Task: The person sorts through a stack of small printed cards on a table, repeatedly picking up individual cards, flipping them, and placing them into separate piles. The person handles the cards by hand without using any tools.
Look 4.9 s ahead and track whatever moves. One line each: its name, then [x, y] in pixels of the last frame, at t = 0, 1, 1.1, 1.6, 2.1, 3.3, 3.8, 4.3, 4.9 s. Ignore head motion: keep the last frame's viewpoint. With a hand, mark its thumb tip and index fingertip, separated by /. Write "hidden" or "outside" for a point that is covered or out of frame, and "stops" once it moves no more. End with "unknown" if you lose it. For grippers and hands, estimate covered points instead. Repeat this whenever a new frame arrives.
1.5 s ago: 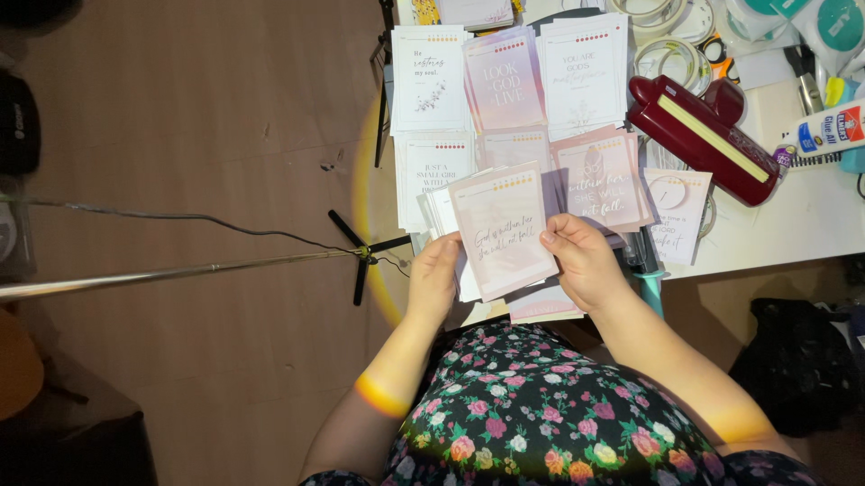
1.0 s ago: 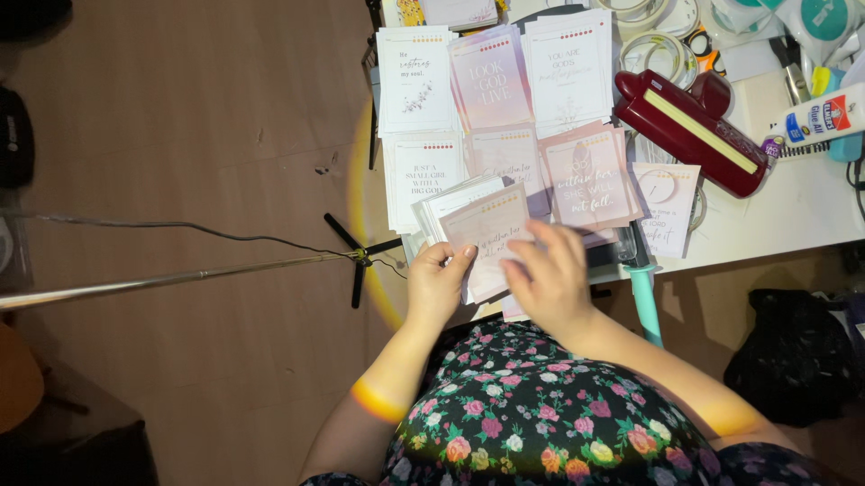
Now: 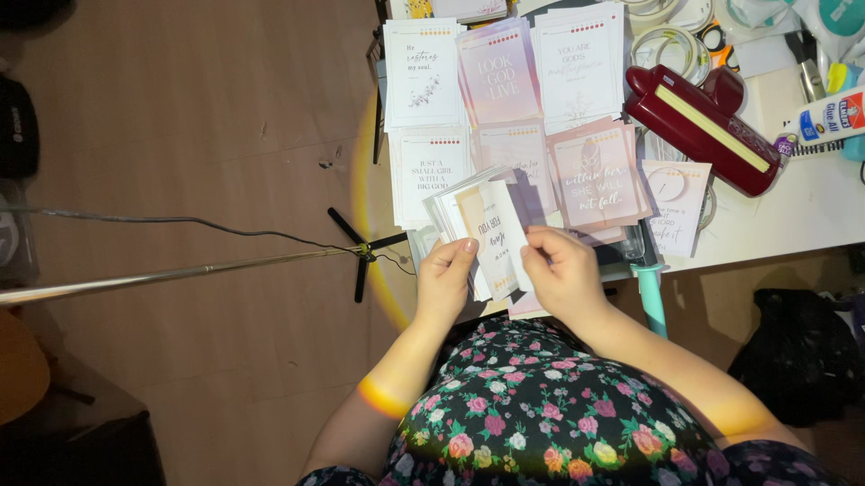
stack of printed cards: [457, 229] [398, 233] [400, 233] [423, 228] [422, 229] [392, 219] [365, 221] [408, 224] [428, 227]
pale pink 'God is within her' card: [522, 232] [506, 159] stops
cream 'the plans I have for you' card: [489, 239] [432, 228] [432, 227] [456, 223] [456, 228] [504, 244] [454, 292] stops
striped 'Chosen' card: hidden hidden hidden hidden hidden [417, 233] [393, 233] [454, 243] [542, 268]
left hand: [473, 241]/[480, 245] [399, 246]/[402, 243] [403, 246]/[406, 242] [428, 240]/[431, 238] [431, 241]/[436, 238] [390, 237]/[389, 233] [369, 239]/[369, 236] [425, 240]/[422, 234] [418, 239]/[363, 200]
right hand: [524, 247]/[518, 247] [484, 179]/[499, 190] [482, 179]/[495, 185] [482, 218]/[485, 196] [482, 224]/[482, 199] [545, 234]/[527, 232] [492, 255]/[482, 263] [505, 239]/[523, 181] [568, 269]/[560, 251]

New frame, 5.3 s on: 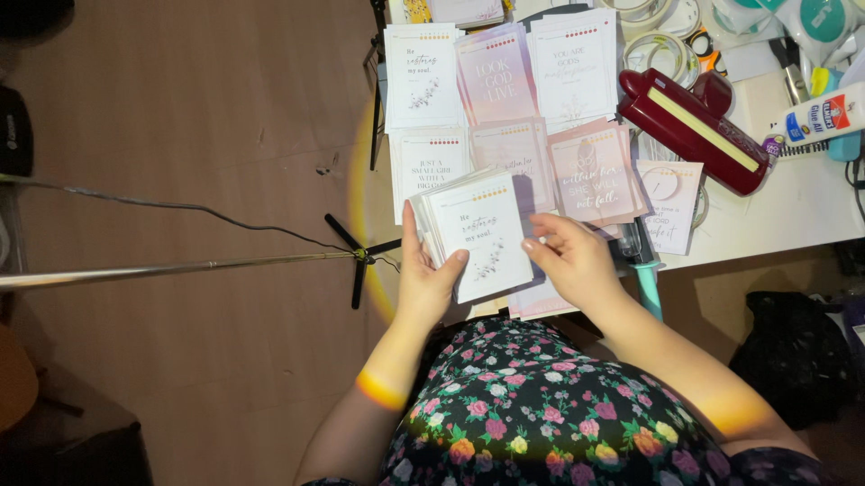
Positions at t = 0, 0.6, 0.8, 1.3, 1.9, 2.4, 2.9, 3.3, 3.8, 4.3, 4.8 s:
stack of printed cards: [466, 235] [468, 243] [468, 243] [424, 221] [369, 214] [385, 229] [409, 222] [441, 214] [449, 212] [437, 198] [430, 194]
white 'He restores my soul' card: [482, 235] [487, 243] [489, 244] [442, 218] [464, 136] [425, 72] stops
purple 'Look to God and live' card: hidden hidden hidden hidden [387, 211] [400, 224] [424, 217] [464, 213] [470, 211] [467, 200] [490, 187]
left hand: [464, 252]/[404, 207] [447, 236]/[455, 218] [451, 235]/[458, 219] [405, 226]/[391, 205] [343, 226]/[331, 210] [359, 236]/[351, 222] [379, 227]/[379, 215] [420, 209]/[419, 195] [427, 203]/[430, 189] [418, 202]/[417, 190] [413, 198]/[424, 182]
right hand: [526, 245]/[531, 220] [512, 243]/[516, 215] [514, 243]/[518, 215] [510, 251]/[512, 219] [495, 157]/[504, 113] [442, 93]/[442, 72] [453, 172]/[446, 159] [483, 193]/[471, 185] [492, 194]/[480, 187] [496, 191]/[488, 189] [527, 186]/[535, 189]

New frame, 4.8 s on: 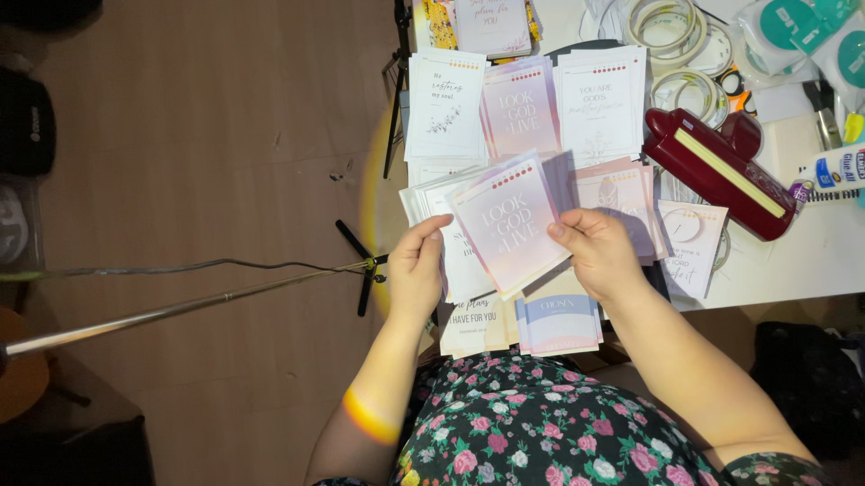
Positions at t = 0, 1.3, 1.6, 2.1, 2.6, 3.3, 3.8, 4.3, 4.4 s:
stack of printed cards: [450, 229] [462, 236] [477, 240] [469, 239] [424, 226] [376, 256] [394, 262] [433, 250] [437, 247]
purple 'Look to God and live' card: [511, 224] [519, 110] stops
white 'Just a small girl' card: [466, 250] [478, 237] [495, 243] [488, 248] [465, 249] [525, 213] [451, 207] [446, 174] [446, 174]
pale pink 'God is within her' card: hidden hidden hidden hidden [444, 192] [390, 264] [403, 271] [451, 264] [456, 260]
left hand: [432, 232]/[445, 217] [437, 240]/[385, 208] [454, 235]/[424, 199] [446, 245]/[419, 213] [415, 247]/[427, 229] [357, 278]/[362, 260] [363, 276]/[348, 252] [408, 257]/[363, 232] [416, 254]/[372, 227]
right hand: [548, 223]/[556, 226] [516, 205]/[517, 192] [515, 224]/[517, 215] [519, 231]/[522, 224] [525, 252]/[525, 244] [548, 210]/[555, 217] [470, 203]/[479, 195] [504, 218]/[486, 212] [534, 217]/[501, 207]

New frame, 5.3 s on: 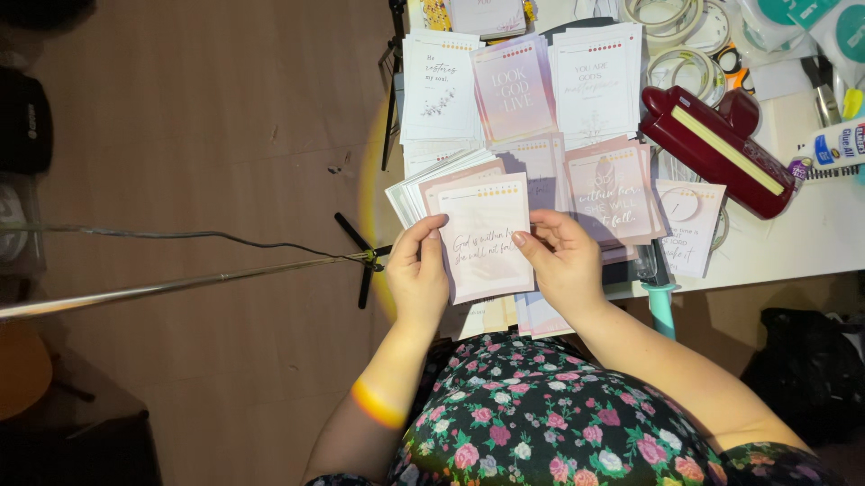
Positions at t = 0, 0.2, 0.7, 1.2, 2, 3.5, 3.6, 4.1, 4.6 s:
stack of printed cards: [435, 203] [435, 199] [421, 221] [448, 231] [464, 230] [490, 264] [488, 264] stops
pale pink 'God is within her' card: [485, 238] [492, 248] [534, 189] [529, 175] stops
dusty pink feather card: [462, 182] [465, 186] [443, 228] [468, 236] [525, 231] [526, 257] [530, 265] [633, 196] [625, 191]
striped 'Chosen' card: hidden hidden hidden hidden hidden [563, 211] [556, 215] [510, 256] [515, 257]
left hand: [430, 230]/[441, 219] [430, 230]/[439, 216] [398, 234]/[402, 217] [421, 236]/[377, 208] [447, 232]/[401, 202] [486, 255]/[483, 250] [485, 255]/[482, 250] [464, 256]/[464, 254] [468, 258]/[468, 255]
right hand: [515, 235]/[525, 213] [527, 240]/[537, 234] [565, 186]/[564, 191] [522, 199]/[525, 191] [553, 221]/[564, 192] [562, 234]/[568, 226] [549, 240]/[563, 234] [649, 178]/[653, 180] [604, 194]/[636, 166]

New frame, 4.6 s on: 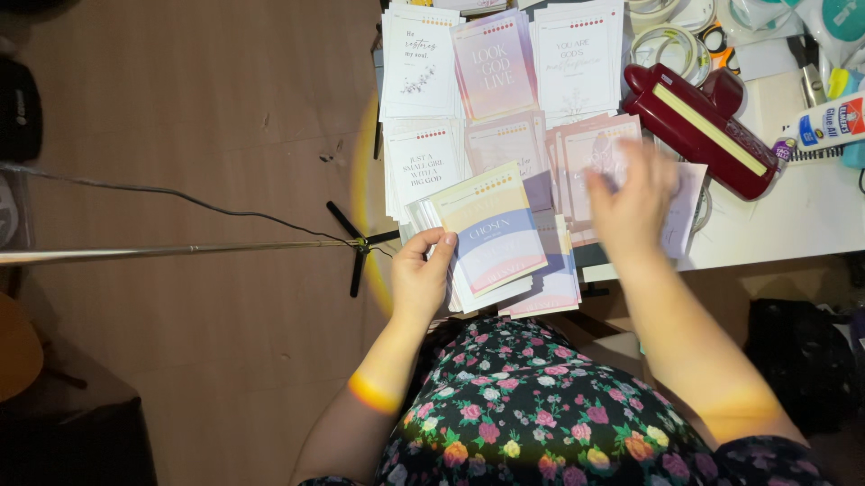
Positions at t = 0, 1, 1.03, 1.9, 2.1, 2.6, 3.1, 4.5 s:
stack of printed cards: [464, 243] [456, 232] [459, 232] [483, 238] [473, 225] [434, 240] [411, 238] [466, 192]
striped 'Chosen' card: [489, 228] [542, 269] [535, 276] stops
white 'He restores my soul' card: hidden [471, 237] [474, 237] [501, 244] [504, 252] [494, 128] [417, 65] [417, 68]
white 'You are God's masterpiece' card: hidden hidden hidden hidden [488, 187] [446, 241] [420, 233] [549, 114]
left hand: [450, 237]/[450, 235] [433, 237]/[415, 207] [437, 238]/[417, 206] [459, 241]/[429, 200] [450, 238]/[420, 199] [408, 246]/[375, 215] [384, 247]/[354, 222] [437, 201]/[404, 172]
right hand: [587, 173]/[619, 144] [552, 256]/[555, 237] [549, 254]/[551, 234] [530, 244]/[541, 225] [531, 245]/[539, 245] [518, 125]/[530, 140] [440, 64]/[451, 25] [583, 110]/[597, 89]

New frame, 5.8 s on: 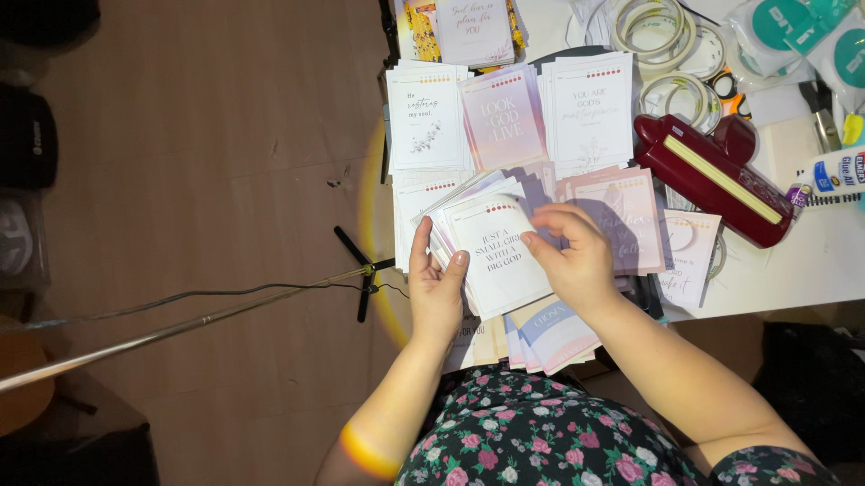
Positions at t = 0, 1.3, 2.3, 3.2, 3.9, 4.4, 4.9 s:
stack of printed cards: [480, 243] [392, 273] [471, 235] [453, 234] [450, 229] [438, 233] [424, 235]
white 'Just a small girl' card: [501, 252] [441, 218] [417, 182] [417, 182] [417, 182] [417, 182] hidden
white 'You are God's masterpiece' card: hidden [403, 281] [489, 241] [603, 109] [589, 114] stops
white 'He restores my soul' card: hidden hidden hidden [468, 237] [466, 232] [455, 236] [446, 240]
left hand: [461, 255]/[423, 223] [361, 293]/[332, 268] [448, 246]/[424, 215] [429, 247]/[408, 219] [431, 246]/[401, 216] [420, 248]/[389, 221] [406, 252]/[377, 226]
right hand: [523, 233]/[531, 219] [459, 211]/[464, 184] [513, 218]/[519, 198] [632, 91]/[642, 103] [479, 214]/[483, 189] [472, 220]/[479, 191] [471, 221]/[481, 222]

